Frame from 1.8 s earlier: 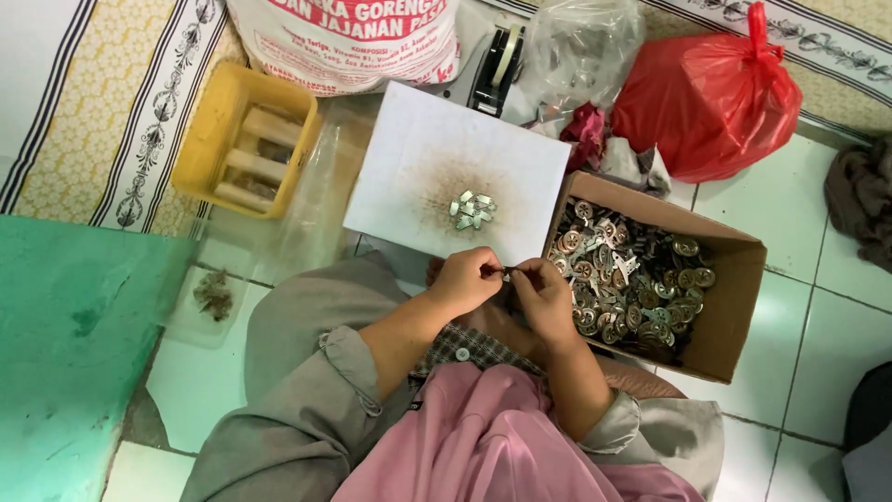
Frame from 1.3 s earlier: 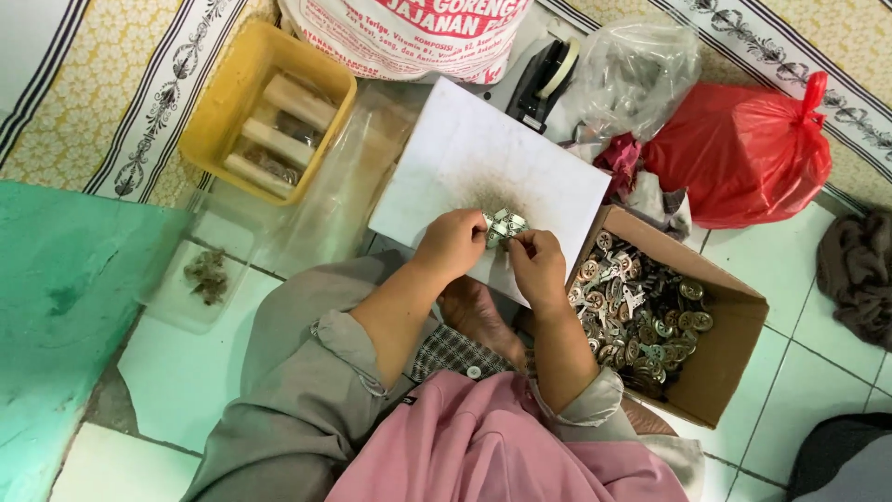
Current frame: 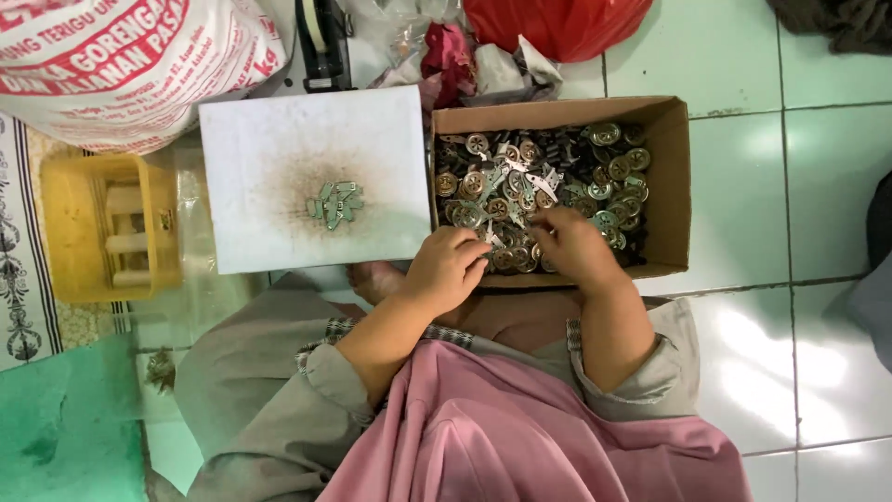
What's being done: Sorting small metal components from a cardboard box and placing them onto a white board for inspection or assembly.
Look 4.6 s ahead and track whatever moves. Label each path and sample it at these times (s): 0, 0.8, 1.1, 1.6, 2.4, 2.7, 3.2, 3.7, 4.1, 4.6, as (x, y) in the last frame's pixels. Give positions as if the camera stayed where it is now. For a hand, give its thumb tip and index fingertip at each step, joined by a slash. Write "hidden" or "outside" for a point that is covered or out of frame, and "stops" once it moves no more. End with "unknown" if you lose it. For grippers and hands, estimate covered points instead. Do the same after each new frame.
small flat metal piece: hidden hidden hidden hidden hidden (544, 236) (541, 230) (488, 247) (376, 219) (330, 204)
left hand: (485, 257)/(487, 250) (492, 241)/(491, 243) (490, 243)/(492, 246) (488, 241)/(492, 234) (490, 230)/(494, 221) (494, 230)/(501, 222) (495, 229)/(503, 226) (441, 267)/(439, 263) (325, 222)/(328, 223) (307, 208)/(313, 210)
right hand: (538, 233)/(533, 222) (543, 231)/(550, 231) (544, 237)/(548, 234) (540, 235)/(545, 230) (513, 238)/(514, 235) (552, 243)/(553, 239) (549, 237)/(548, 232) (500, 251)/(500, 241) (380, 222)/(378, 216) (339, 198)/(331, 198)

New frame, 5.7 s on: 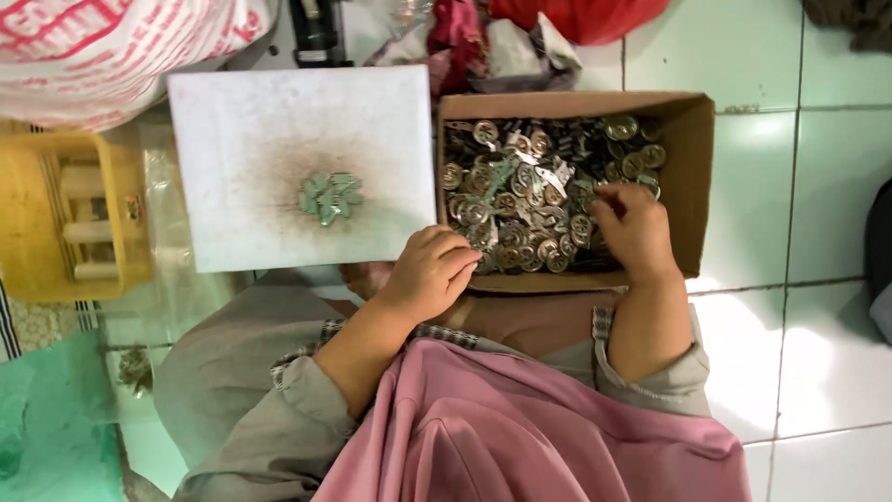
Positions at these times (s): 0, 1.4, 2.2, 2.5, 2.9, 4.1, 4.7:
small flat metal piece: hidden hidden (521, 206) (507, 196) (508, 198) (507, 220) (442, 272)
left hand: (478, 256)/(479, 257) (499, 232)/(496, 229) (515, 211)/(513, 205) (505, 198)/(501, 193) (506, 199)/(501, 194) (503, 228)/(501, 220) (434, 279)/(434, 271)
right hand: (599, 208)/(599, 193) (539, 220)/(546, 215) (537, 202)/(533, 204) (568, 186)/(561, 179) (539, 223)/(539, 217) (546, 210)/(541, 209) (536, 230)/(534, 221)

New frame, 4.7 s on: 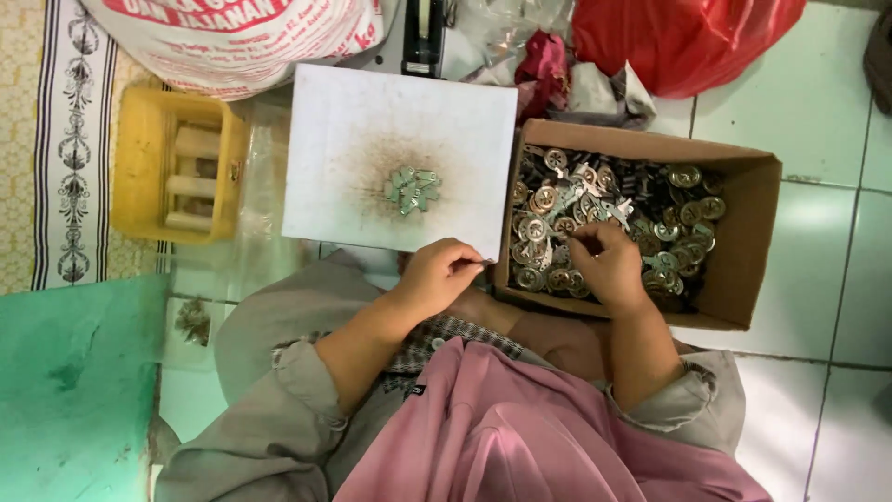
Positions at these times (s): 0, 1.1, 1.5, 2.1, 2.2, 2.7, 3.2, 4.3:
small flat metal piece: (486, 262) (399, 166) hidden hidden hidden hidden hidden hidden
small flat metal piece: (564, 236) (420, 176) hidden hidden hidden hidden hidden hidden
left hand: (477, 268)/(479, 259) (397, 171)/(393, 165) (478, 252)/(484, 243) (559, 259)/(558, 257) (556, 261)/(554, 259) (546, 202)/(548, 197) (545, 201)/(547, 198) (563, 198)/(563, 197)
right hand: (576, 245)/(576, 236) (428, 180)/(425, 173) (489, 252)/(490, 246) (629, 213)/(627, 200) (591, 212)/(590, 202) (555, 211)/(572, 192) (566, 217)/(574, 211) (593, 211)/(594, 205)

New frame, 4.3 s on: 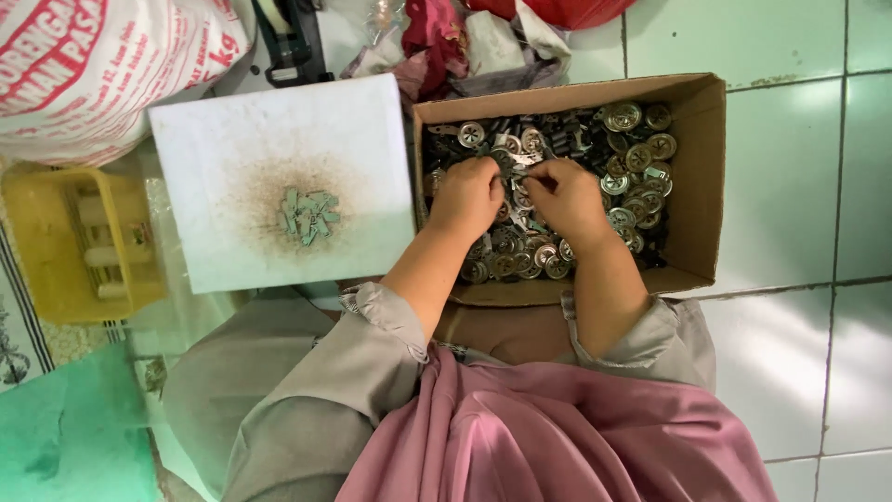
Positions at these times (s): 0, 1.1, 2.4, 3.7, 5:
small flat metal piece: (521, 174) (353, 205) hidden hidden hidden
left hand: (494, 180)/(493, 179) (318, 230)/(309, 215) (310, 290)/(305, 290) (261, 410)/(259, 403) (354, 423)/(350, 413)
right hand: (526, 189)/(527, 181) (361, 210)/(359, 205) (385, 292)/(376, 281) (280, 278)/(282, 266) (421, 416)/(411, 379)

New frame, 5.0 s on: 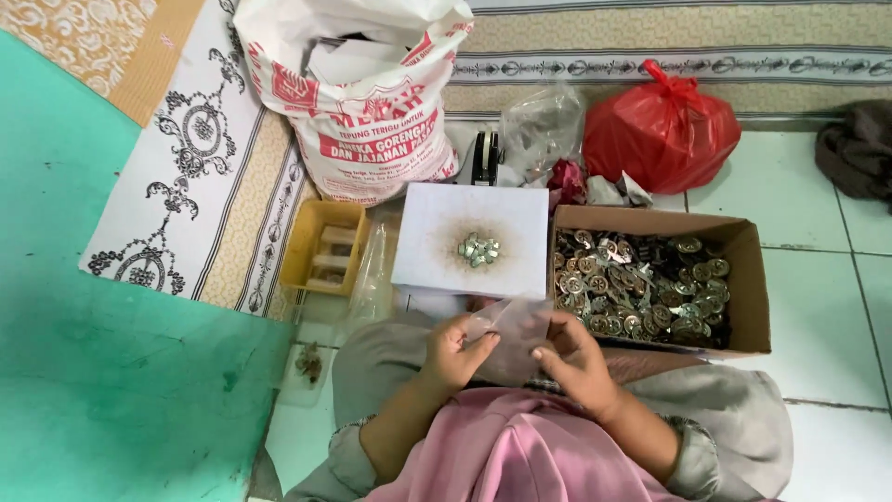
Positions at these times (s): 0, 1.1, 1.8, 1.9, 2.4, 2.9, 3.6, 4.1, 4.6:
small clear plastic bag: (511, 335) (517, 348) (511, 346) (509, 350) (470, 326) (420, 290) (454, 301) (457, 299) (468, 323)
left hand: (493, 341)/(492, 332) (502, 321)/(506, 322) (501, 338)/(493, 349) (495, 341)/(483, 353) (440, 311)/(452, 301) (390, 305)/(400, 282) (434, 292)/(447, 276) (445, 300)/(456, 280) (439, 324)/(457, 301)
right hand: (537, 357)/(536, 317) (547, 333)/(542, 319) (516, 375)/(517, 373) (507, 383)/(510, 377) (496, 310)/(493, 285) (472, 241)/(465, 237) (464, 248)/(462, 246) (454, 283)/(445, 276) (498, 251)/(497, 247)

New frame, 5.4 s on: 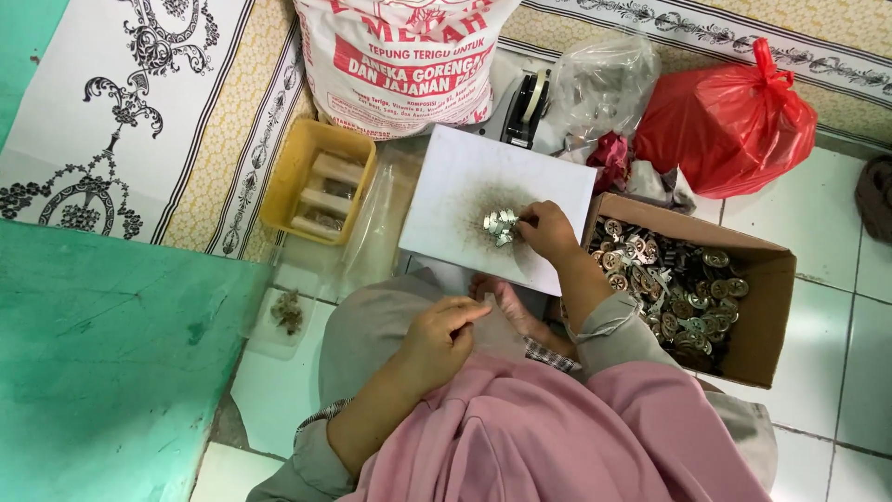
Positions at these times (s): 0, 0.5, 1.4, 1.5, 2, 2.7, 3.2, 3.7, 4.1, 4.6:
small clear plastic bag: (499, 332) (497, 336) (519, 353) (528, 361) (546, 372) (528, 347) (493, 327) (499, 322) (503, 325) (508, 333)
small flat metal piece: hidden (512, 213) (524, 279) (530, 340) hidden hidden hidden hidden hidden hidden
left hand: (467, 324)/(489, 305) (469, 329)/(491, 311) (488, 349)/(508, 329) (503, 349)/(519, 335) (516, 368)/(540, 349) (494, 344)/(517, 324) (458, 335)/(471, 310) (461, 332)/(476, 308) (466, 336)/(483, 312) (472, 341)/(488, 320)
right hand: (520, 227)/(523, 219) (515, 226)/(513, 205) (528, 288)/(534, 283) (532, 349)/(542, 350) (565, 381)/(567, 376) (522, 251)/(524, 239) (527, 221)/(526, 211) (530, 229)/(531, 228) (524, 232)/(529, 225) (524, 235)/(526, 212)

